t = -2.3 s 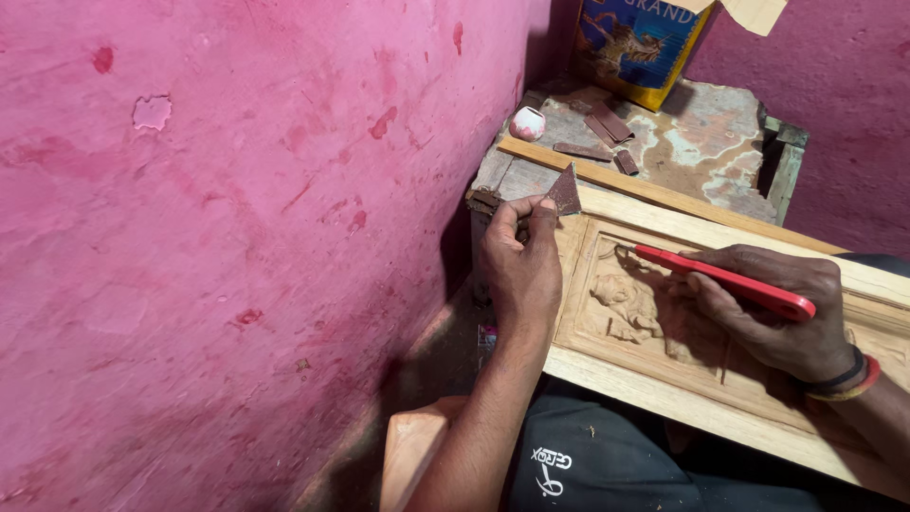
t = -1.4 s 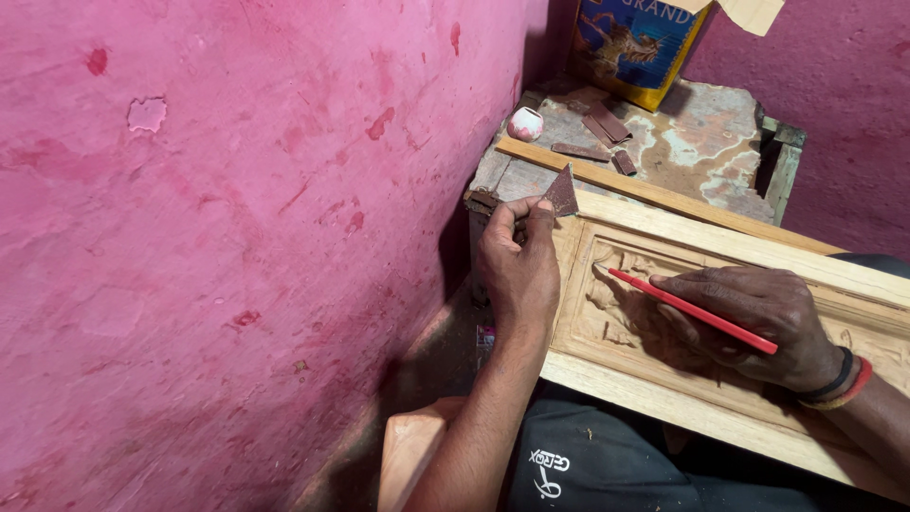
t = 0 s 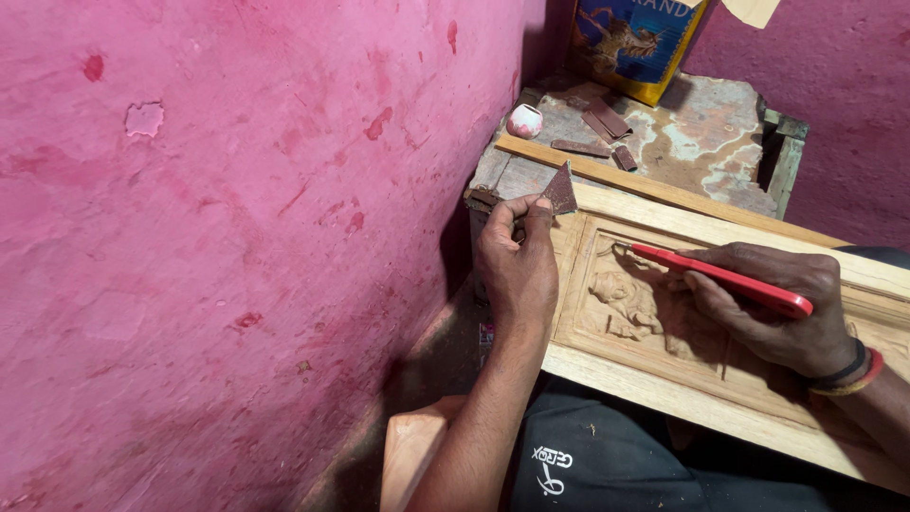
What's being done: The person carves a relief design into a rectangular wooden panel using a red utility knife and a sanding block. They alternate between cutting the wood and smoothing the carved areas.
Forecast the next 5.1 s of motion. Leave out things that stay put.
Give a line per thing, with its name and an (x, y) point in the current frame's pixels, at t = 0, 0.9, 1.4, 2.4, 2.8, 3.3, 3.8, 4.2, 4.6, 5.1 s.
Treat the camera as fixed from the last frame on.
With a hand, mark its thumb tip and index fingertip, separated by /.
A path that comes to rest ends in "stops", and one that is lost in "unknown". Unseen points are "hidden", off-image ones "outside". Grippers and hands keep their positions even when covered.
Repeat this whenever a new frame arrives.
red utility knife: (719, 277) (692, 305) (692, 302) (720, 277) (699, 304) (692, 308) (702, 297) (721, 278) (723, 274) (691, 312)
right hand: (698, 283)/(690, 260) (681, 318)/(669, 284) (674, 313)/(664, 281) (700, 282)/(696, 267) (688, 324)/(678, 283) (679, 321)/(667, 283) (681, 303)/(681, 279) (697, 283)/(691, 265) (704, 282)/(699, 268) (677, 337)/(666, 281)

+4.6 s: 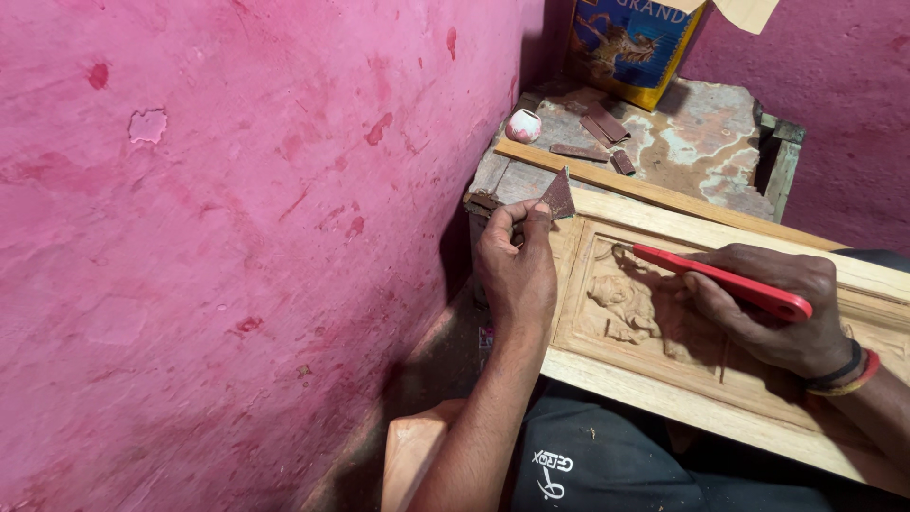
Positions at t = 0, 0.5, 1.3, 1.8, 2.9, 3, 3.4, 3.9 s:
red utility knife: (719, 277) (688, 316) (692, 307) (715, 285) (729, 265) (729, 264) (727, 263) (719, 267)
right hand: (701, 286)/(696, 272) (675, 341)/(663, 285) (678, 320)/(670, 284) (694, 293)/(687, 271) (715, 272)/(706, 260) (712, 272)/(707, 260) (709, 271)/(702, 258) (703, 276)/(690, 264)

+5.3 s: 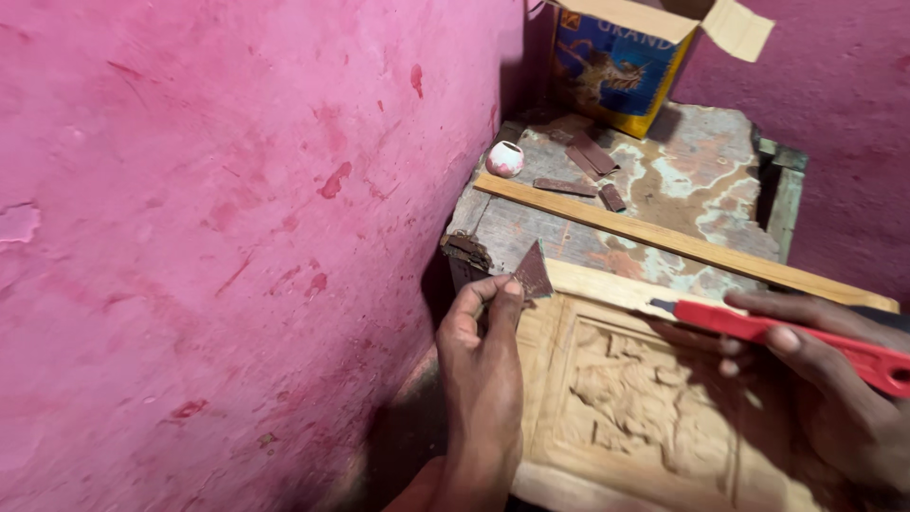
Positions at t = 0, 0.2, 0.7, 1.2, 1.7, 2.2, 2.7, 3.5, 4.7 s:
red utility knife: (789, 338) (764, 344) (753, 331) (708, 351) (720, 390) (660, 432) stops
triangular brown sandpaper piece: (533, 273) (530, 280) (539, 290) (585, 386) (518, 312) (516, 299) stops
carved wooden panel: (739, 424) (724, 412) (710, 417) (695, 442) (706, 466) (710, 465) (705, 470) stops
left hand: (511, 284)/(523, 286) (506, 294)/(520, 294) (514, 300)/(508, 261) (596, 369)/(587, 353) (508, 319)/(495, 297) (507, 314)/(505, 301) stops
right hand: (785, 339)/(740, 308) (794, 343)/(759, 315) (803, 338)/(774, 323) (704, 358)/(677, 327) (714, 389)/(682, 371) (648, 443)/(624, 418) (641, 445)/(618, 415) stops

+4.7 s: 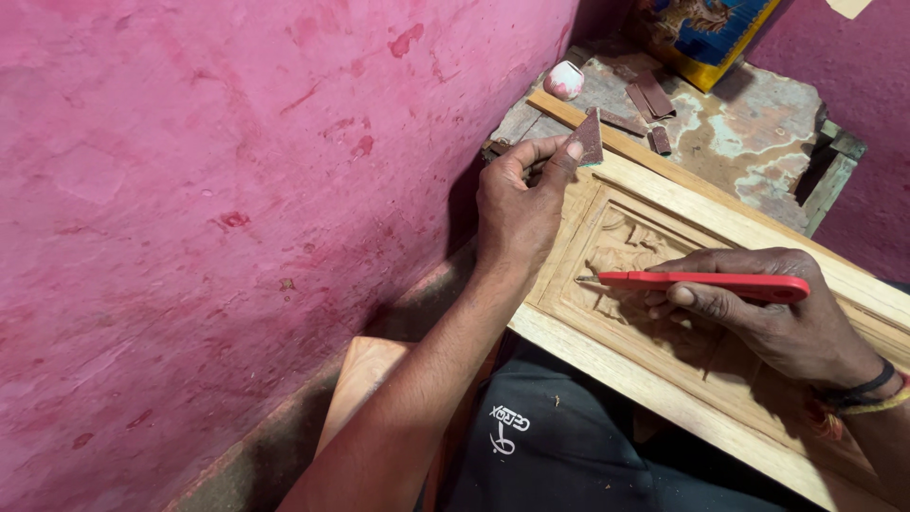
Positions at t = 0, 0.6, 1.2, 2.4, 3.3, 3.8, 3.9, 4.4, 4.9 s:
red utility knife: (697, 283) (701, 294) (701, 279) (700, 279) (692, 264) (693, 263) (694, 261) (693, 261) (698, 278)
right hand: (686, 293)/(660, 272) (690, 304)/(672, 298) (685, 291)/(663, 275) (684, 287)/(663, 271) (677, 278)/(647, 265) (671, 279)/(649, 265) (676, 275)/(656, 264) (678, 278)/(657, 266) (689, 287)/(654, 274)

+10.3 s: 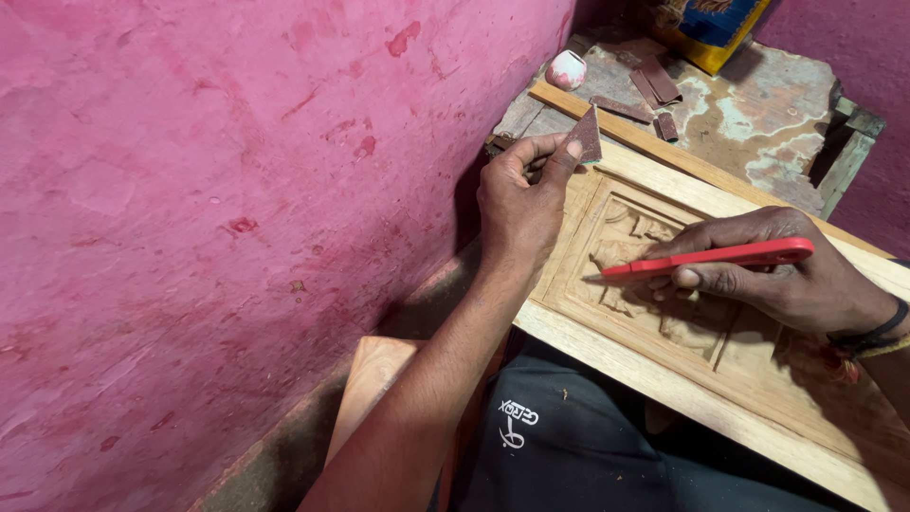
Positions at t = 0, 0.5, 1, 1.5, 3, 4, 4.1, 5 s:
red utility knife: (702, 259) (729, 241) (734, 249) (718, 243) (786, 175) (762, 179) (762, 177) (772, 182)
triangular brown sandpaper piece: (587, 138) (586, 136) (593, 136) (592, 137) (646, 216) (642, 225) (641, 223) hidden
left hand: (576, 146)/(572, 143) (575, 144)/(568, 141) (581, 143)/(576, 142) (580, 146)/(575, 143) (642, 185)/(650, 191) (644, 205)/(634, 207) (648, 204)/(638, 206) (636, 208)/(639, 199)
right hand: (685, 280)/(659, 266) (717, 252)/(688, 233) (720, 262)/(700, 240) (676, 285)/(660, 262) (760, 185)/(736, 174) (727, 190)/(704, 175) (727, 189)/(705, 172) (719, 194)/(706, 182)

